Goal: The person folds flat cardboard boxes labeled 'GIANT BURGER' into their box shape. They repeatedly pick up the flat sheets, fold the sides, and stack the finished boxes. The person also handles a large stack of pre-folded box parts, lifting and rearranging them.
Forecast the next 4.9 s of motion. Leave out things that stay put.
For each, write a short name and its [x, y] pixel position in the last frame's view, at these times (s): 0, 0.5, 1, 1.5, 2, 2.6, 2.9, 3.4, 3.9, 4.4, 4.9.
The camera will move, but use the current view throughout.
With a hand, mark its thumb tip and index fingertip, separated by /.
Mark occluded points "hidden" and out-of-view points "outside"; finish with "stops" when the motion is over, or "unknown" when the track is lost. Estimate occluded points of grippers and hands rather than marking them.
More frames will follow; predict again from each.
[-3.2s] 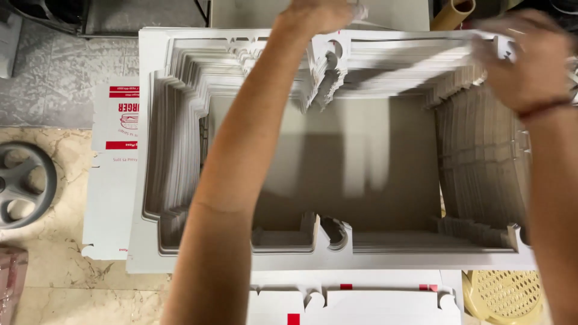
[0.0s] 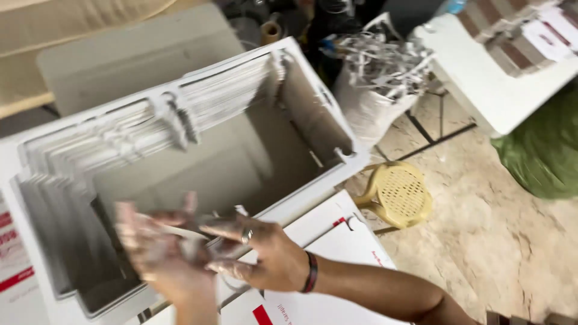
stack of white cardboard offcut frames: [185, 176] [185, 176] [185, 176] [185, 176] [207, 168] [214, 161] [211, 168] [216, 166] [216, 172] [218, 172] [204, 175]
white cardboard scrap strip: [185, 239] [365, 189] hidden hidden hidden hidden hidden hidden hidden hidden hidden
left hand: [139, 231]/[124, 209] [353, 262]/[316, 221] [159, 276]/[119, 256] [45, 179]/outside [43, 151]/[27, 136] [44, 155]/[32, 141] [38, 152]/[31, 142] [9, 134]/[4, 117] [46, 147]/[37, 137] [43, 154]/[44, 138] [96, 253]/[65, 202]
right hand: [215, 266]/[203, 222] [380, 207]/[369, 189] [389, 76]/[396, 54] [290, 63]/[284, 37] [286, 59]/[266, 44] [302, 15]/[283, 16] [284, 51]/[282, 45] [287, 56]/[277, 44] [290, 52]/[284, 45] [291, 55]/[278, 49] [318, 98]/[310, 72]

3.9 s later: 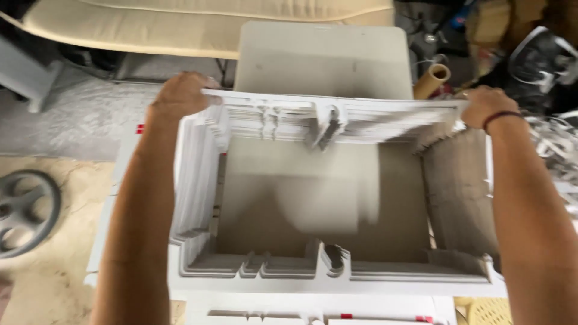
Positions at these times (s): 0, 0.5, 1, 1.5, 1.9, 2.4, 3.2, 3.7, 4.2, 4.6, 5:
stack of white cardboard offcut frames: [330, 190] [329, 190] [326, 192] [326, 192] [346, 196] [341, 173] [293, 188] stops
bunch of trimmed Giant Burger box blanks: [316, 320] [316, 320] [316, 320] [316, 320] [316, 320] [316, 320] [316, 320] outside outside outside outside
left hand: [221, 100]/[219, 88] [215, 103]/[221, 90] [216, 213]/[217, 155] [206, 287]/[230, 257] [190, 306]/[216, 289] [224, 280]/[224, 261] outside outside outside outside outside
right hand: [474, 112]/[469, 101] [476, 115]/[460, 102] [501, 184]/[500, 148] [450, 288]/[437, 265] [451, 293]/[439, 273] [428, 274]/[430, 259] outside outside outside outside outside

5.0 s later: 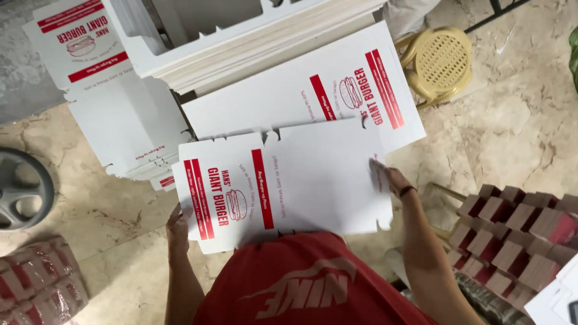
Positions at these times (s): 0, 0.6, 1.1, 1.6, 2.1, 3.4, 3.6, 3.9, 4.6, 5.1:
bunch of trimmed Giant Burger box blanks: [282, 183] [196, 200] [47, 154] [77, 74] [81, 81] [118, 99] stops
bunch of untrimmed rectangular Giant Burger sheets: [303, 104] [303, 104] [303, 104] [303, 104] [303, 104] [299, 133] [301, 133] [299, 124] [321, 118] [312, 103]
left hand: [191, 204]/[183, 199] [125, 209]/[126, 204] outside unknown
right hand: [379, 166]/[374, 172] [278, 215]/[264, 199] [189, 195]/[192, 191] [143, 155]/[149, 156] [149, 149]/[151, 148] [383, 230]/[385, 230] [405, 174]/[409, 178] [413, 125]/[417, 129] [482, 69]/[479, 71] [512, 3]/[499, 11]

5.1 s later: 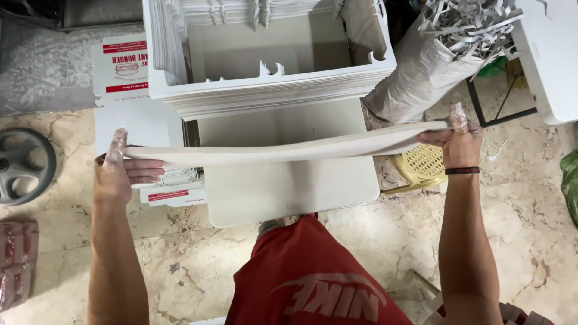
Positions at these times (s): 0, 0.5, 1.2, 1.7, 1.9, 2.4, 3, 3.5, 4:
bunch of untrimmed rectangular Giant Burger sheets: [284, 152] [289, 175] [289, 174] [293, 162] [291, 160] [280, 167] [279, 155] [282, 156] [281, 172]
left hand: [117, 129]/[136, 138] [181, 234]/[173, 226] [360, 201]/[343, 170] [357, 192]/[350, 163] [355, 190]/[351, 163] [319, 143]/[318, 119] [338, 164]/[345, 144] [337, 171]/[345, 152] [310, 190]/[310, 165]
right hand: [451, 114]/[441, 118] [391, 209]/[398, 196] [383, 207]/[376, 205] [376, 213]/[377, 218] [382, 210]/[378, 216] [371, 147]/[376, 155] [362, 132]/[381, 137] [348, 133]/[368, 138] [405, 185]/[407, 190]

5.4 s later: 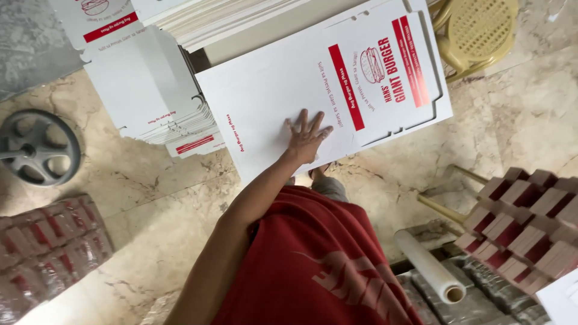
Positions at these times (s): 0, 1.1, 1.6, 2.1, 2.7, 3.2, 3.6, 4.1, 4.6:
left hand: [310, 152]/[328, 128] [316, 154]/[333, 128] [315, 152]/[331, 124] [309, 151]/[328, 125] [343, 141]/[367, 120] [369, 130]/[373, 104] [359, 127]/[377, 115] [333, 138]/[354, 122] [338, 137]/[359, 128]

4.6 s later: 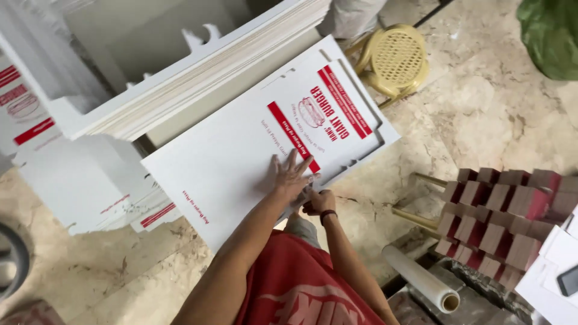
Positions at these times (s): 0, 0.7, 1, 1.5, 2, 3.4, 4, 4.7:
bunch of untrimmed rectangular Giant Burger sheets: [273, 144] [272, 141] [274, 144] [278, 144] [283, 147] [270, 150] [278, 145] [293, 171]
left hand: [298, 186]/[315, 172] [298, 180]/[314, 165] [331, 156]/[348, 146] [327, 158]/[339, 143] [243, 216]/[255, 188] [218, 235]/[244, 209] [221, 208]/[240, 195] [198, 212]/[202, 201]
right hand: [305, 186]/[307, 199] [364, 170]/[362, 166] [387, 136]/[385, 138] [396, 133]/[398, 137] [306, 206]/[296, 208] [238, 238]/[242, 253] [238, 236]/[234, 242] [293, 267]/[293, 266]

